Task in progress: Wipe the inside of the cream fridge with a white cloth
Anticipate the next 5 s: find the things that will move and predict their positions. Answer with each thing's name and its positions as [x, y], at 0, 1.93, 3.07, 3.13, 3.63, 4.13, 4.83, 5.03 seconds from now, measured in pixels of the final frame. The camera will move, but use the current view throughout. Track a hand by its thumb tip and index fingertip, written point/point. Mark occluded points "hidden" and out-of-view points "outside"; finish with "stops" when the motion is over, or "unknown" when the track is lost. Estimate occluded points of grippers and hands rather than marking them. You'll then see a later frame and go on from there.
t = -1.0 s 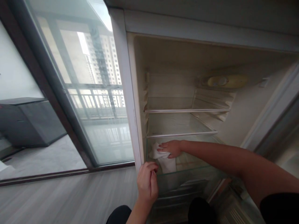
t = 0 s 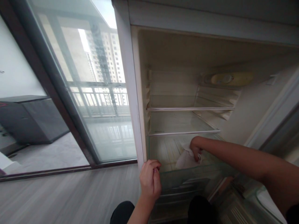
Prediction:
white cloth: [187, 159] hidden hidden [178, 141] [155, 152] [175, 165] [189, 180] [186, 177]
clear greenish plastic fridge drawer: [192, 167] [189, 165] [189, 165] [189, 164] [189, 166] [192, 170] [194, 160] [193, 155]
right hand: [199, 163]/[197, 157] [194, 153]/[196, 150] unknown

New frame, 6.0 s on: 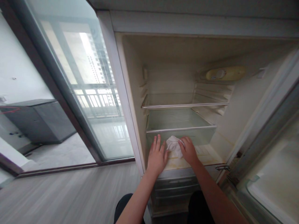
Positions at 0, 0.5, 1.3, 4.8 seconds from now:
white cloth: [174, 146] [174, 198] [164, 199] [160, 166]
left hand: [167, 151]/[166, 141] [164, 188]/[165, 192] [165, 185]/[166, 188] [146, 162]/[137, 156]
right hand: [179, 142]/[178, 144] [181, 189]/[183, 197] [173, 209]/[169, 199] [154, 174]/[151, 155]

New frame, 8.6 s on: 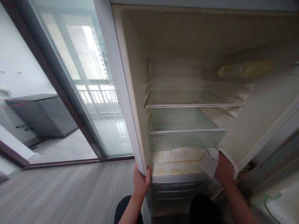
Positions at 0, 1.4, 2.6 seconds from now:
white cloth: hidden [213, 164] [165, 168]

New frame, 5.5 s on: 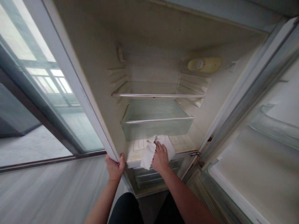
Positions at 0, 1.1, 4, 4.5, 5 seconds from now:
white cloth: [156, 151] [181, 150] [266, 131] [279, 136] [294, 143]
left hand: [123, 155]/[114, 153] [123, 155]/[113, 152] [235, 204]/[231, 196] stops
right hand: [151, 158]/[152, 145] [176, 155]/[177, 148] [268, 128]/[276, 125] unknown

